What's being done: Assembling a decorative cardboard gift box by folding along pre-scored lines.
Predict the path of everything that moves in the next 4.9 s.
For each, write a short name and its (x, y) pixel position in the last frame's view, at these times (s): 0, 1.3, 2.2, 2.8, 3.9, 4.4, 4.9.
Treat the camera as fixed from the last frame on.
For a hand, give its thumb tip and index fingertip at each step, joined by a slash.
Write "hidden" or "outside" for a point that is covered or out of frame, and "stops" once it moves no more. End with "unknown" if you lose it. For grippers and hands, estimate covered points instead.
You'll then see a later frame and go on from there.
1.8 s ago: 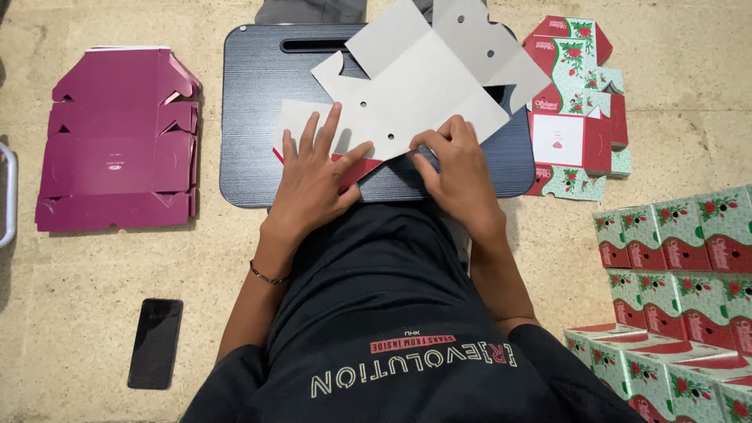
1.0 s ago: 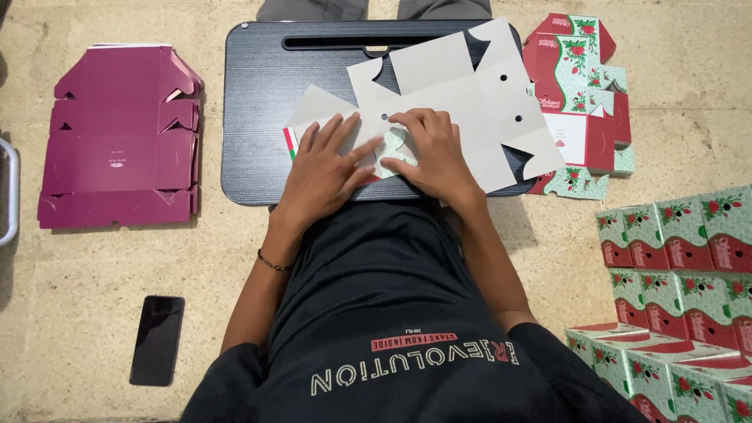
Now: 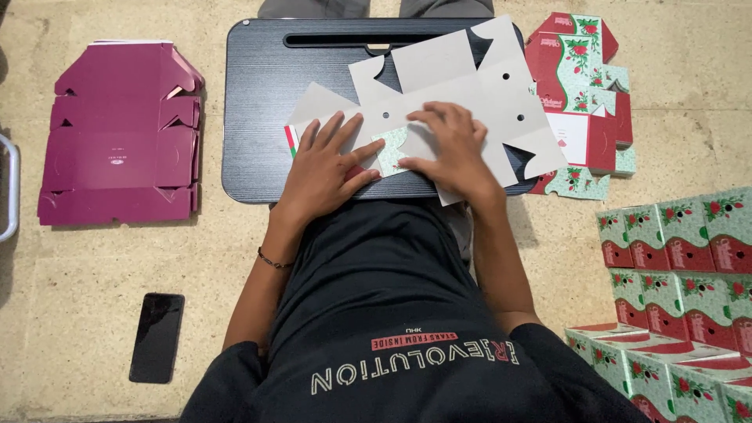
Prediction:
red and green floral cardboard gift box blank: (417, 114) (418, 115) (418, 115) (386, 113) (375, 116) stops
left hand: (379, 172)/(381, 145) (378, 174)/(382, 145) (378, 173)/(381, 146) (343, 172)/(346, 145) (378, 174)/(369, 121) (376, 173)/(376, 136) (377, 174)/(378, 139)
right hand: (398, 165)/(407, 118) (384, 174)/(388, 131) (381, 175)/(386, 134) (442, 189)/(434, 157) (406, 145)/(426, 101) (408, 155)/(423, 107) (404, 159)/(421, 104)

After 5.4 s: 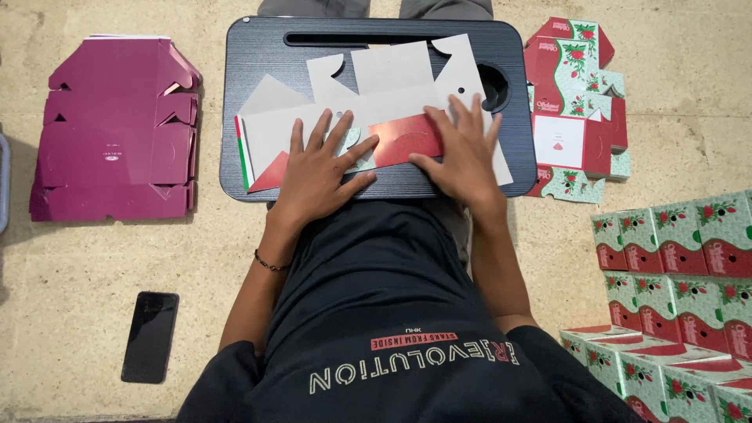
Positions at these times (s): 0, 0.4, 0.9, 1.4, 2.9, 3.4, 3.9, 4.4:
red and green floral cardboard gift box blank: (374, 115) (374, 116) (375, 115) (373, 114) (371, 114) (354, 119) (335, 110) (319, 109)
left hand: (375, 174)/(376, 139) (375, 174)/(376, 140) (375, 175)/(376, 140) (375, 175)/(376, 139) (374, 169)/(372, 141) (346, 165)/(349, 154) (345, 145)/(342, 147) (382, 169)/(390, 132)
right hand: (410, 160)/(426, 109) (411, 159)/(428, 105) (400, 161)/(414, 112) (404, 162)/(419, 111) (446, 156)/(471, 111) (478, 165)/(469, 144) (450, 129)/(447, 141) (432, 154)/(434, 160)

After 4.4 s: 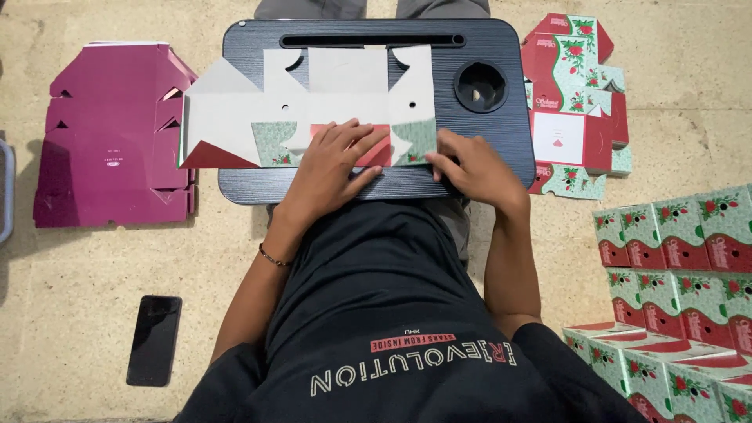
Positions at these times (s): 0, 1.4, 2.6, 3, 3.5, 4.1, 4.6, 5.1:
red and green floral cardboard gift box blank: (315, 110) (313, 113) (313, 115) (312, 115) (312, 115) (311, 116) (311, 115) (324, 89)
left hand: (380, 169)/(387, 132) (386, 189)/(386, 140) (386, 188)/(384, 142) (386, 187)/(384, 141) (386, 187)/(384, 141) (384, 187)/(384, 141) (386, 187)/(384, 143) (356, 149)/(354, 136)
right hand: (429, 153)/(431, 159) (391, 175)/(410, 103) (392, 174)/(411, 102) (425, 174)/(423, 119) (399, 171)/(409, 116) (416, 171)/(416, 119) (409, 167)/(417, 128) (420, 149)/(416, 158)

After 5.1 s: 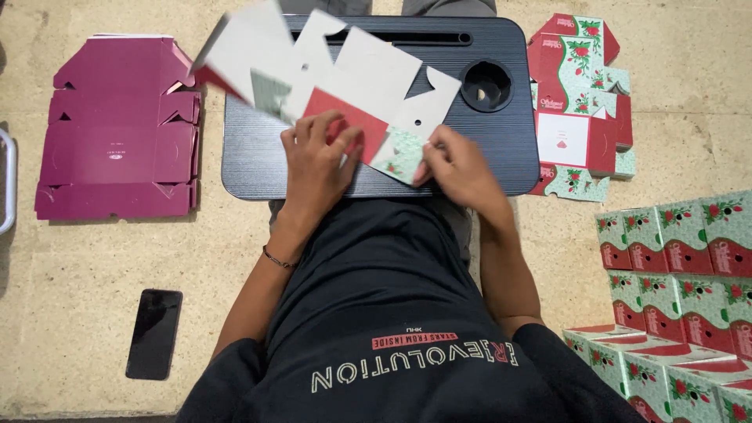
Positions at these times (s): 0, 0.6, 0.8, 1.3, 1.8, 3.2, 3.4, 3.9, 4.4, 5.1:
red and green floral cardboard gift box blank: (330, 85) (372, 74) (382, 79) (388, 82) (388, 82) (389, 82) (389, 83) (391, 82) (398, 81) (407, 83)
left hand: (361, 146)/(359, 132) (379, 174)/(361, 122) (374, 188)/(366, 127) (389, 180)/(374, 131) (389, 182)/(374, 132) (387, 182)/(373, 133) (388, 182)/(374, 133) (388, 183)/(376, 134) (379, 184)/(378, 129) (350, 152)/(357, 125)
right hand: (425, 147)/(421, 156) (447, 139)/(477, 108) (421, 177)/(426, 117) (397, 180)/(395, 158) (406, 188)/(410, 122) (408, 161)/(412, 115) (405, 190)/(409, 122) (402, 178)/(417, 109) (435, 119)/(465, 86) (410, 171)/(415, 124)

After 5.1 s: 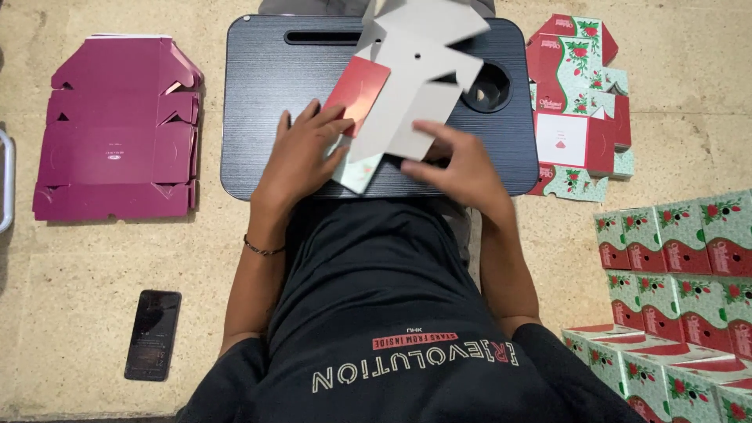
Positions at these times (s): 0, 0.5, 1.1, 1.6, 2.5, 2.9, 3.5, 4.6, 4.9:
red and green floral cardboard gift box blank: (405, 82) (420, 113) (417, 115) (418, 114) (417, 113) (415, 114) stops
left hand: (348, 151)/(355, 125) (364, 146)/(370, 130) (370, 159)/(368, 133) (372, 158)/(375, 138) (372, 158)/(375, 141) (371, 158)/(374, 140) (371, 158)/(374, 141) (386, 186)/(374, 142) (378, 190)/(367, 143)
right hand: (408, 171)/(414, 123) (391, 159)/(397, 122) (406, 153)/(420, 114) (384, 170)/(397, 122) (377, 170)/(390, 133) (416, 146)/(435, 111) (421, 145)/(437, 108) (390, 174)/(409, 122) (457, 173)/(473, 119)

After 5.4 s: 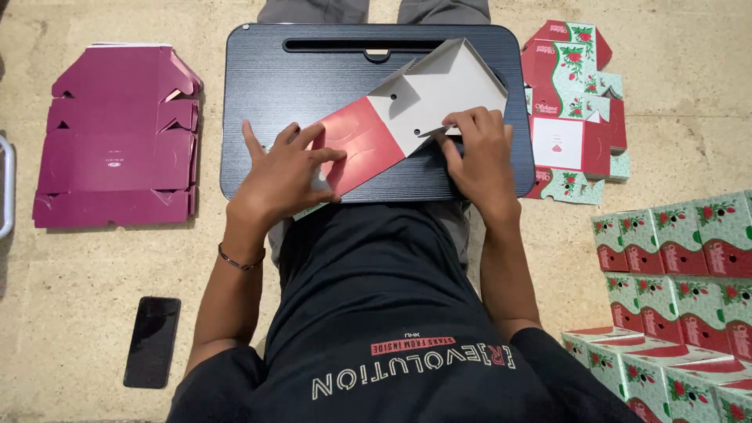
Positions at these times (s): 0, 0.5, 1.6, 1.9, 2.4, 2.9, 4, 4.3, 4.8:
left hand: (337, 201)/(340, 162) (400, 165)/(393, 108) (402, 182)/(400, 138) stops
right hand: (442, 138)/(444, 129) (413, 147)/(429, 114) (421, 154)/(440, 102) (411, 154)/(427, 109) (424, 151)/(440, 109) (414, 156)/(425, 114) (414, 154)/(423, 117) (404, 160)/(412, 123) (412, 157)/(422, 120)

